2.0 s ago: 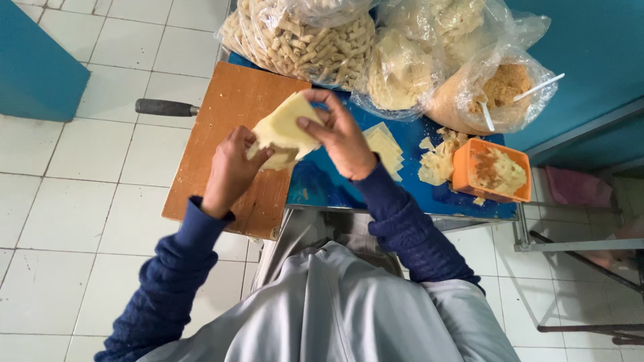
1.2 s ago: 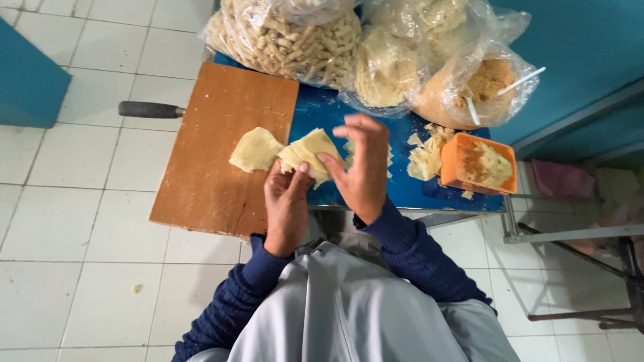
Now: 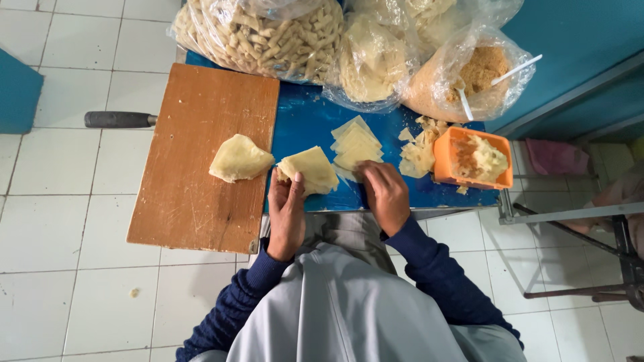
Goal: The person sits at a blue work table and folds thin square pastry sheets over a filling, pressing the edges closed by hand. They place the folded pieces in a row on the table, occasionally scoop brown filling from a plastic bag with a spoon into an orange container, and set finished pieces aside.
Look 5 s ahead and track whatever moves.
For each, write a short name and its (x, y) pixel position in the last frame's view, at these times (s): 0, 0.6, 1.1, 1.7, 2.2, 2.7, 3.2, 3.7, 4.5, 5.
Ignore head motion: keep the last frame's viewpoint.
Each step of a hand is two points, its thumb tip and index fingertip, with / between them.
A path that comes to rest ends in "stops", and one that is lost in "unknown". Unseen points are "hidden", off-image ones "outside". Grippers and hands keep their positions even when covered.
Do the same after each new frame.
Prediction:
stack of square pastry sheets: (310, 170) (322, 170) (317, 175) (320, 168) (326, 177) (316, 176) (311, 172) (325, 172) (248, 152) (225, 159)
thin square pastry sheet: hidden hidden (385, 139) (359, 165) (359, 169) (360, 172) hidden hidden hidden hidden
thin square pastry sheet: hidden hidden hidden hidden (348, 166) (385, 143) (357, 177) hidden hidden hidden
left hand: (297, 175)/(297, 159) (319, 179)/(317, 163) (302, 175)/(308, 163) (294, 170)/(301, 161) (309, 169)/(318, 164) (290, 173)/(297, 164) (288, 175)/(296, 165) (313, 173)/(320, 164) (252, 153)/(213, 129) (348, 206)/(354, 182)
right hand: (369, 174)/(362, 166) (335, 183)/(339, 170) (391, 144)/(390, 141) (361, 184)/(356, 172) (355, 166)/(352, 166) (386, 153)/(385, 149) (365, 197)/(356, 185) (337, 184)/(340, 171) (387, 172)/(382, 169) (357, 204)/(354, 193)

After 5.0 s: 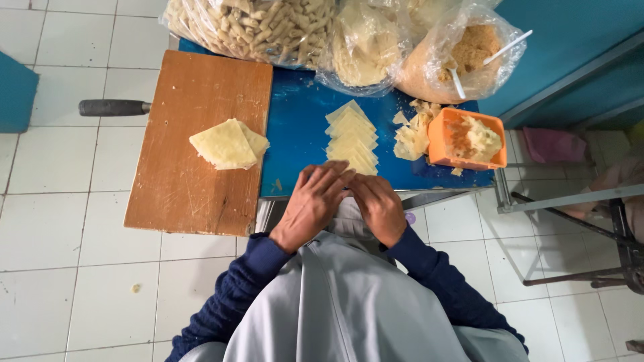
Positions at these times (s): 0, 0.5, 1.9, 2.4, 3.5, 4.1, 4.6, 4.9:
left hand: (344, 191)/(350, 167) (347, 202)/(351, 176) (345, 204)/(348, 178) (345, 202)/(349, 178) (342, 193)/(339, 170) (352, 195)/(342, 174) (348, 178)/(342, 147) (347, 174)/(340, 145)
right hand: (354, 190)/(350, 179) (430, 173)/(445, 142) (426, 170)/(442, 159) (420, 173)/(444, 159) (382, 179)/(354, 159) (379, 170)/(355, 144) (372, 162)/(348, 135) (383, 152)/(365, 128)

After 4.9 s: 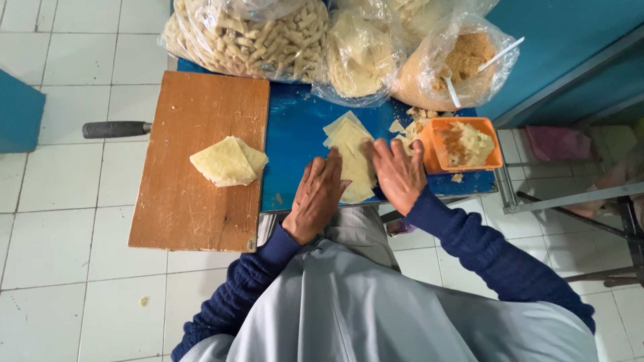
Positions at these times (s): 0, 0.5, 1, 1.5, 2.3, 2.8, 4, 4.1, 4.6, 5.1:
white plastic spoon: (451, 89) (451, 89) (451, 89) (451, 89) (451, 89) (451, 89) (467, 88) (461, 91) (474, 88) (373, 182)
left hand: (348, 183)/(340, 155) (353, 174)/(343, 157) (359, 175)/(343, 159) (361, 173)/(343, 156) (363, 171)/(344, 155) (361, 174)/(343, 156) (347, 172)/(337, 158) (344, 172)/(337, 156) (337, 182)/(328, 167) (335, 189)/(323, 181)
right hand: (383, 160)/(364, 136) (379, 148)/(343, 129) (377, 125)/(341, 104) (373, 129)/(353, 101) (400, 125)/(376, 103) (443, 179)/(442, 158) (484, 96)/(481, 89) (479, 99)/(474, 90) (496, 101)/(490, 92) (395, 187)/(390, 180)

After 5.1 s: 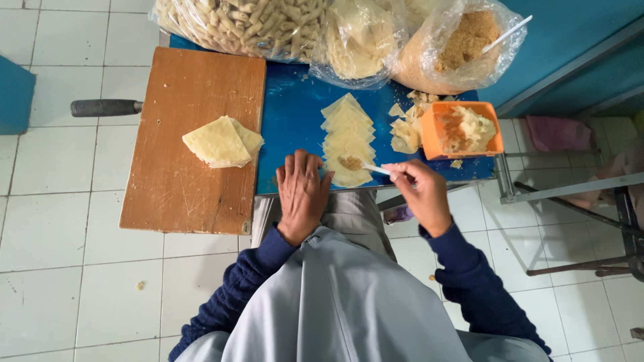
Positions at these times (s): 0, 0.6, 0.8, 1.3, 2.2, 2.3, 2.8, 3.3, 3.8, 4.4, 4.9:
white plastic spoon: (371, 168) (369, 176) (442, 123) (463, 66) stops
left hand: (332, 175)/(320, 167) (329, 175)/(327, 176) (330, 175)/(325, 176) (332, 179)/(331, 178) (341, 176)/(340, 169) (343, 180)/(343, 170) (341, 184)/(338, 166) (338, 181)/(338, 179) (349, 191)/(343, 175) (342, 185)/(345, 177) (341, 177)/(343, 172)
right hand: (393, 173)/(388, 166) (400, 188)/(393, 179) (465, 148)/(465, 137) (459, 98)/(457, 90) (370, 181)/(369, 172) (372, 183)/(369, 172) (371, 182)/(375, 178) (372, 181)/(376, 176) (361, 191)/(364, 175) (363, 177)/(362, 171) (357, 174)/(359, 165)

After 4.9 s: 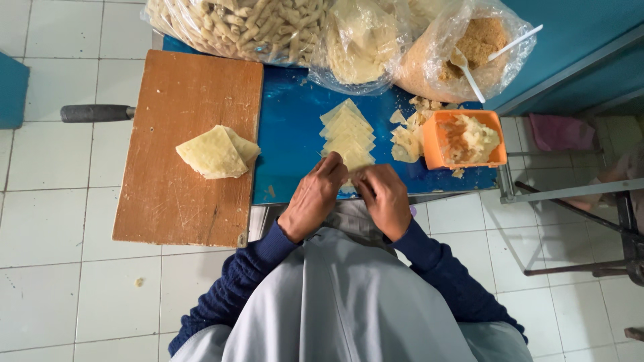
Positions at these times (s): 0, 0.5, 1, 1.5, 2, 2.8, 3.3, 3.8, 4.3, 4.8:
thin square pastry sheet: (348, 179) (349, 175) (349, 174) (348, 172) (351, 157) (366, 128) hidden hidden hidden hidden
white plastic spoon: (469, 76) (469, 76) (469, 76) (469, 76) (469, 76) (469, 76) (469, 75) (469, 74) (473, 77) (482, 79)
left hand: (340, 183)/(342, 178) (345, 182)/(342, 179) (344, 180)/(346, 174) (340, 180)/(342, 171) (351, 200)/(349, 179) (357, 199)/(358, 170) (360, 202)/(363, 173) (355, 200)/(357, 178) (345, 182)/(345, 167) (404, 152)/(404, 143)
right hand: (356, 179)/(359, 171) (355, 179)/(356, 172) (353, 177)/(354, 170) (361, 184)/(353, 168) (371, 160)/(351, 131) (358, 124)/(368, 80) outside (476, 91)/(480, 81) (491, 88)/(488, 78) (501, 92)/(495, 84)

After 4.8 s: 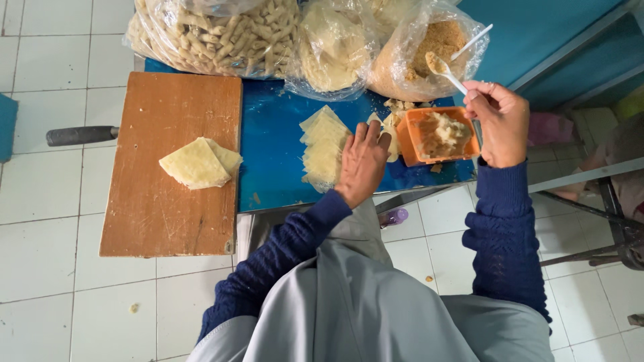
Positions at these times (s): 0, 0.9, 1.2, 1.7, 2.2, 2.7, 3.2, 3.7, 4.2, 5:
white plastic spoon: (451, 77) (380, 153) (445, 75) (431, 80) (431, 80) (431, 80) (431, 80) (431, 80) (431, 76) (408, 136)
torn pastry scrap: (379, 129) (336, 161) (320, 174) (332, 170) (333, 168) (353, 153) (380, 158) hidden hidden hidden
left hand: (386, 152)/(386, 144) (317, 176)/(323, 174) (321, 177)/(327, 175) (327, 175)/(325, 168) (340, 179)/(328, 175) (335, 187)/(329, 190) (333, 179)/(336, 177) (323, 181)/(316, 162) (319, 182)/(307, 175) (314, 178)/(310, 173)
right hand: (470, 88)/(464, 82) (407, 166)/(400, 156) (460, 97)/(457, 87) (340, 171)/(342, 170) (342, 161)/(351, 160) (370, 137)/(377, 137) (391, 166)/(392, 163) (425, 137)/(420, 127) (442, 82)/(444, 76) (427, 149)/(422, 141)

